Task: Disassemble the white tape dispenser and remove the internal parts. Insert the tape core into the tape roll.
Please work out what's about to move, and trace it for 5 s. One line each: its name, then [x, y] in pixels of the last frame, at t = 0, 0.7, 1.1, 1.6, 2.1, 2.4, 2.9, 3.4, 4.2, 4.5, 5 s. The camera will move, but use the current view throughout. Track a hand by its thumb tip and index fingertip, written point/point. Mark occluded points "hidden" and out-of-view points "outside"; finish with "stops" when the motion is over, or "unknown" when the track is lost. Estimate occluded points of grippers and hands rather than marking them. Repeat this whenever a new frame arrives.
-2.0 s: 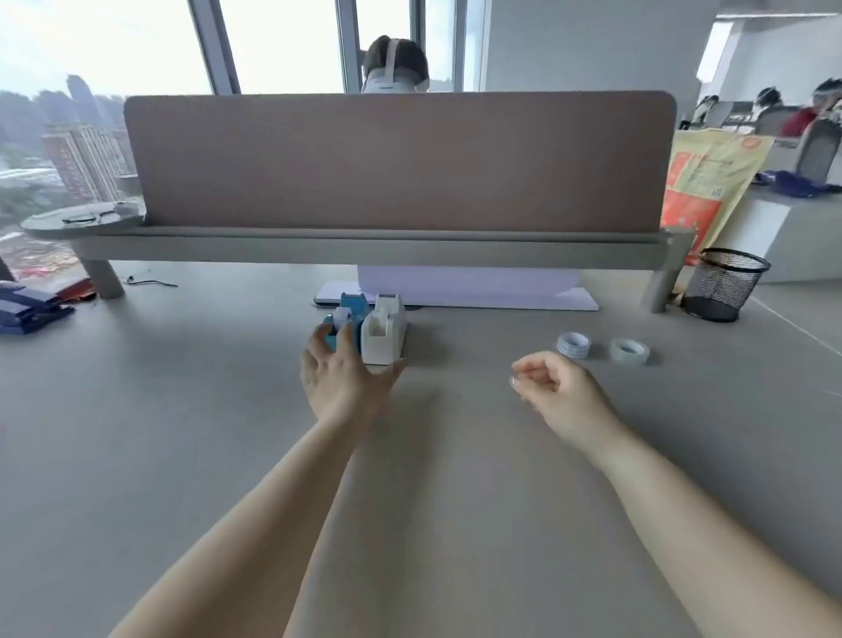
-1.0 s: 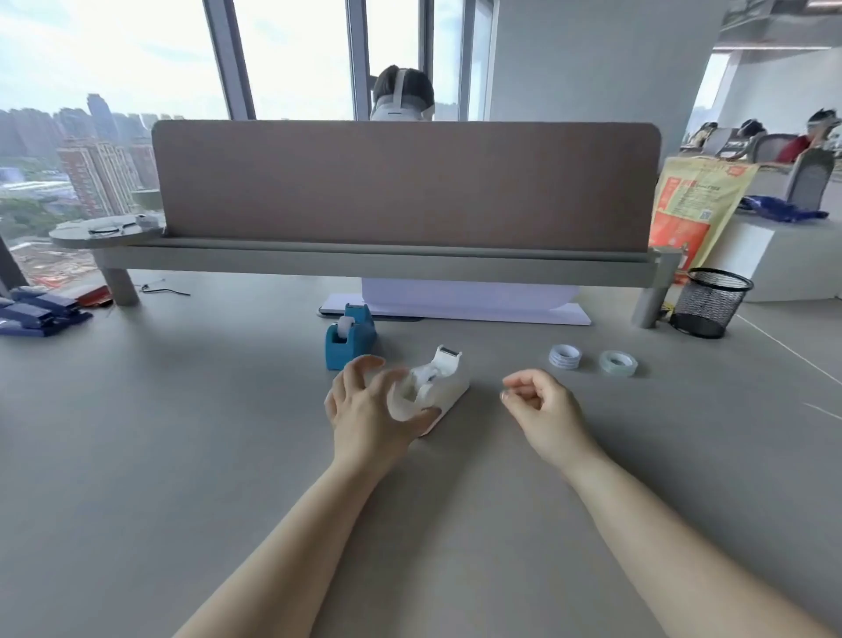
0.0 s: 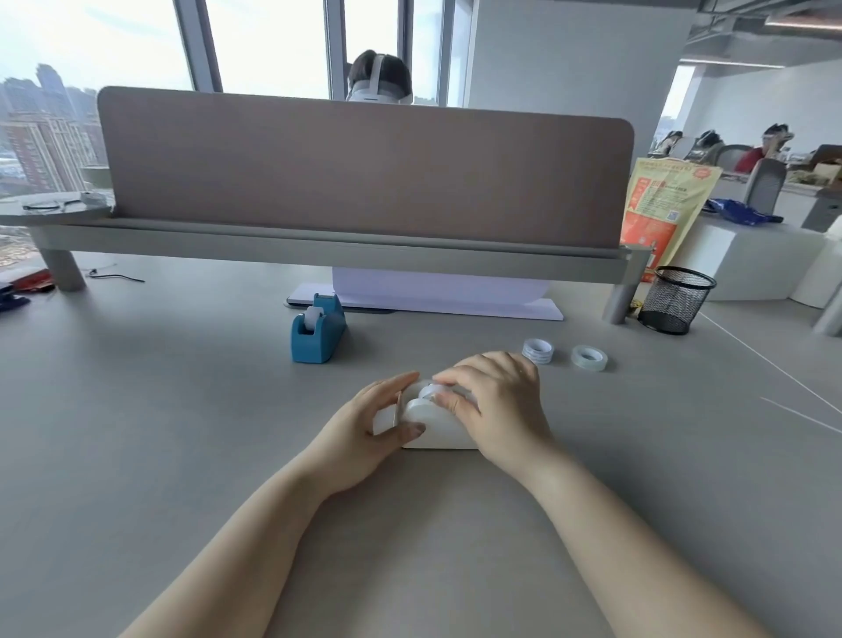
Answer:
thin whitish tape roll: [430, 392] [427, 392] [460, 367] [513, 443] [504, 448] [505, 448] [508, 457] [552, 486] outside outside [627, 505]
small white tape core: hidden hidden [457, 368] outside outside outside outside outside outside outside [569, 489]
left hand: [421, 425]/[417, 372] [424, 425]/[421, 374] [424, 422]/[417, 371] [470, 439]/[470, 417] [481, 461]/[485, 446] stops
right hand: [432, 385]/[435, 386] [436, 383]/[443, 385] [474, 360]/[470, 363] [519, 432]/[513, 438] [512, 438]/[510, 437] [512, 436]/[509, 435] [511, 438]/[511, 438] [549, 458]/[550, 458] [708, 587]/[723, 609] [708, 589]/[720, 612] [623, 477]/[620, 477]

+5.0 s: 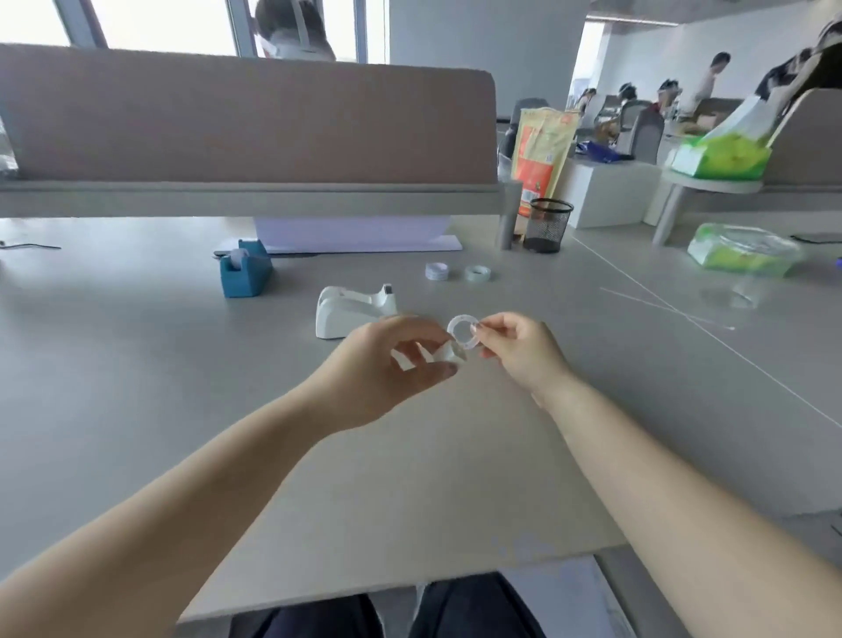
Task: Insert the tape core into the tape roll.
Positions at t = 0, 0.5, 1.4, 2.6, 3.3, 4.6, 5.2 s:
thin whitish tape roll: [463, 332] [468, 285] [465, 293] stops
small white tape core: [449, 353] [443, 333] [439, 333] [424, 303] [430, 304] [433, 303] [428, 312]
clear greenish tape roll: [478, 274] [478, 274] [475, 273] [435, 284] [439, 283] [443, 284] [435, 294]
left hand: [452, 369]/[456, 356] [443, 313]/[445, 304] [443, 309]/[446, 302] [429, 298]/[422, 284] [426, 296]/[429, 281] [423, 293]/[427, 277] [422, 302]/[421, 295]
right hand: [473, 327]/[473, 329] [476, 287]/[474, 289] [474, 276]/[480, 259] [444, 283]/[435, 281] [445, 279]/[427, 283] [445, 276]/[428, 284] [440, 287]/[423, 293]

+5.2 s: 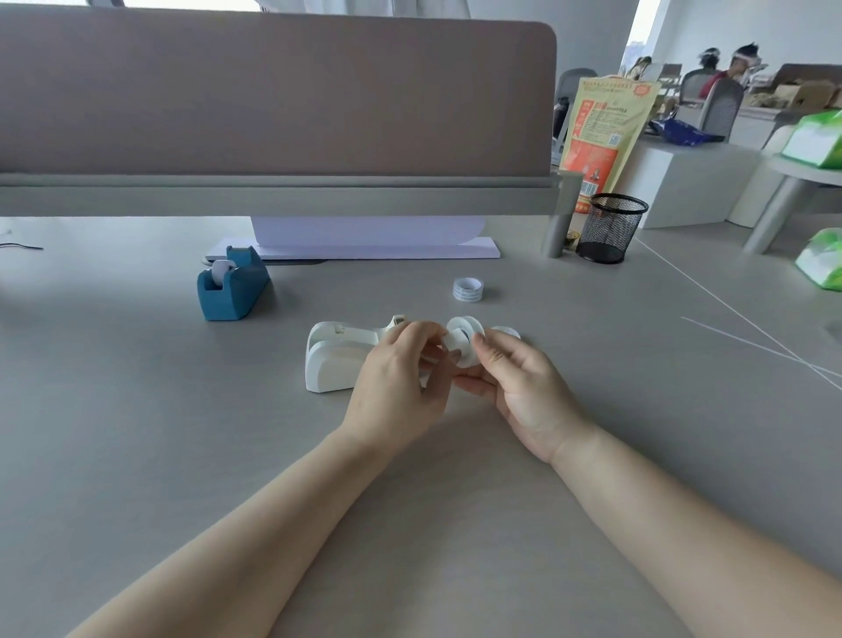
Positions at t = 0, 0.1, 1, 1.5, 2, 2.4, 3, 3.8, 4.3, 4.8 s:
small white tape core: [455, 341] [454, 341] [458, 364] [456, 361] [454, 362] [460, 362] [457, 362] [449, 357] [455, 353] [443, 345]
clear greenish tape roll: [464, 341] [463, 341] [458, 359] [457, 355] [455, 357] [463, 357] [460, 358] [448, 352] [455, 352] [442, 341]
left hand: [445, 352]/[445, 341] [445, 354]/[444, 343] [466, 378]/[449, 352] [475, 374]/[461, 354] [473, 378]/[456, 359] [480, 378]/[457, 363] [480, 375]/[455, 364] [463, 358]/[438, 361] [459, 380]/[464, 324] [439, 344]/[437, 332]
right hand: [472, 335]/[447, 343] [471, 338]/[445, 340] [464, 357]/[461, 355] [465, 355]/[459, 354] [462, 355]/[460, 353] [464, 357]/[469, 350] [460, 361]/[466, 352] [454, 358]/[450, 340] [475, 338]/[470, 331] [473, 345]/[465, 332]

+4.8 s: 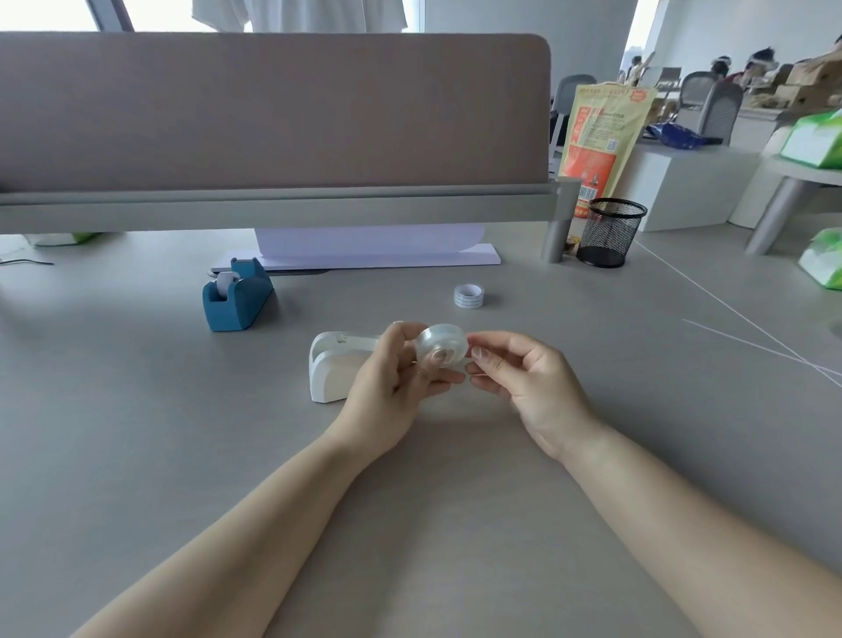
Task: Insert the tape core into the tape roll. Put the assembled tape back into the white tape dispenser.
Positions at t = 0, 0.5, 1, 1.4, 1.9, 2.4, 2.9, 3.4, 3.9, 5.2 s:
white tape dispenser: [353, 366] [353, 366] [353, 366] [353, 366] [353, 366] [353, 366] [353, 366] [353, 366] [353, 366] [373, 360]
small white tape core: [442, 351] [438, 335] [343, 322] [344, 340] [346, 341] [352, 344] stops
clear greenish tape roll: [442, 347] [438, 331] [342, 317] [344, 336] [346, 338] [350, 338] [353, 339] [349, 339] [351, 338] [356, 336]
left hand: [439, 351]/[437, 339] [434, 345]/[429, 331] [328, 319]/[330, 306] [329, 341]/[330, 324] [331, 335]/[344, 320] [336, 331]/[336, 331] [339, 341]/[337, 332] [342, 343]/[332, 339] [342, 340]/[334, 335] [365, 366]/[355, 319]
right hand: [472, 351]/[464, 338] [462, 332]/[457, 312] [357, 317]/[357, 312] [361, 325]/[354, 321] [366, 319]/[360, 315] [370, 323]/[360, 322] [373, 318]/[368, 327] [354, 319]/[361, 330] [364, 311]/[370, 321] [435, 320]/[442, 334]

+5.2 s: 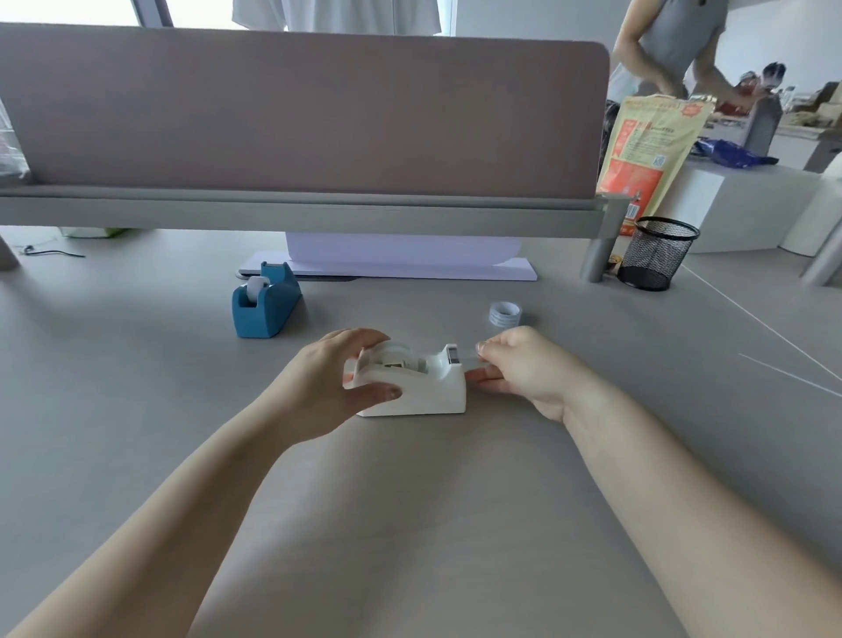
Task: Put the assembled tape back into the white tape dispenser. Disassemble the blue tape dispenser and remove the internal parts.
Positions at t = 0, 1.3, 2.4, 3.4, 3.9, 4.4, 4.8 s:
white tape dispenser: [410, 384] [411, 384] [413, 309] stops
blue tape dispenser: [266, 303] [266, 303] [266, 303] [262, 296] [300, 385] [407, 425] [413, 423]
clear greenish tape roll: [392, 357] [392, 356] [414, 297] stops
thin whitish tape roll: [257, 288] [257, 288] [257, 288] [259, 291] [291, 370] [389, 396] [393, 388]
left hand: [399, 389]/[390, 336] [397, 391]/[390, 340] [406, 333]/[394, 314] [278, 314]/[244, 301] [302, 427]/[280, 370] [373, 462]/[373, 369] [372, 443]/[368, 364]
right hand: [476, 342]/[484, 359] [458, 362]/[458, 366] [445, 328]/[417, 305] [397, 347]/[392, 340] [419, 363]/[413, 359] [447, 380]/[437, 373] [384, 392]/[386, 368]

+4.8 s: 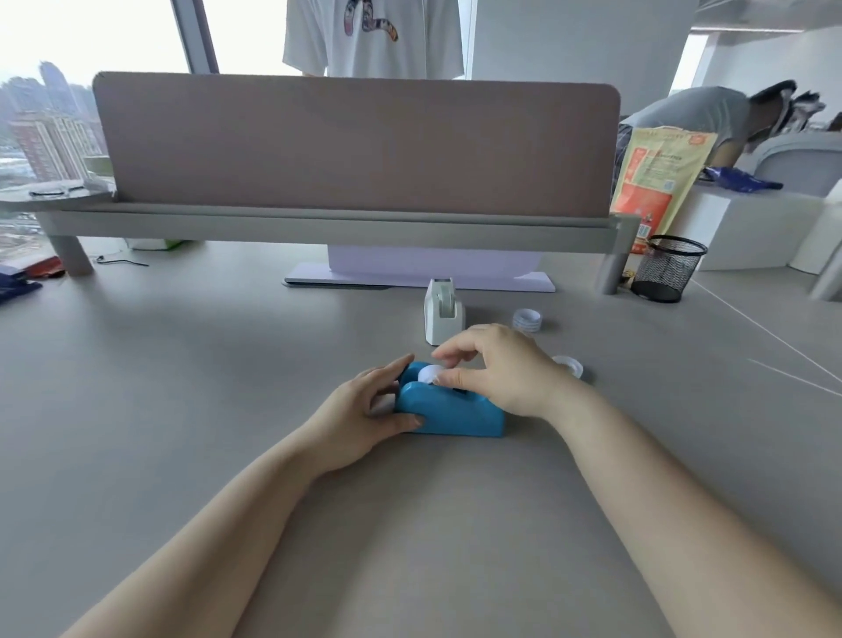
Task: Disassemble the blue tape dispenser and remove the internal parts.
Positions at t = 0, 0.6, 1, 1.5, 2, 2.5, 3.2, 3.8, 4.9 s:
thin whitish tape roll: [432, 376] [434, 375] [434, 375] [434, 374] [438, 374] [393, 353] [442, 356] [439, 350] [605, 424]
small white tape core: hidden hidden hidden hidden hidden [391, 355] [440, 357] [434, 351] [664, 372]
left hand: [414, 422]/[410, 355] [427, 423]/[424, 362] [427, 422]/[429, 366] [425, 425]/[426, 366] [451, 364]/[451, 357] [390, 334]/[390, 329] [430, 347]/[437, 348] [427, 345]/[447, 345] [596, 407]/[589, 423]
right hand: [430, 372]/[429, 355] [431, 367]/[434, 363] [429, 366]/[437, 363] [434, 374]/[434, 362] [456, 408]/[453, 368] [458, 407]/[452, 371] [449, 361]/[435, 339] [455, 367]/[444, 342] [667, 375]/[667, 371]

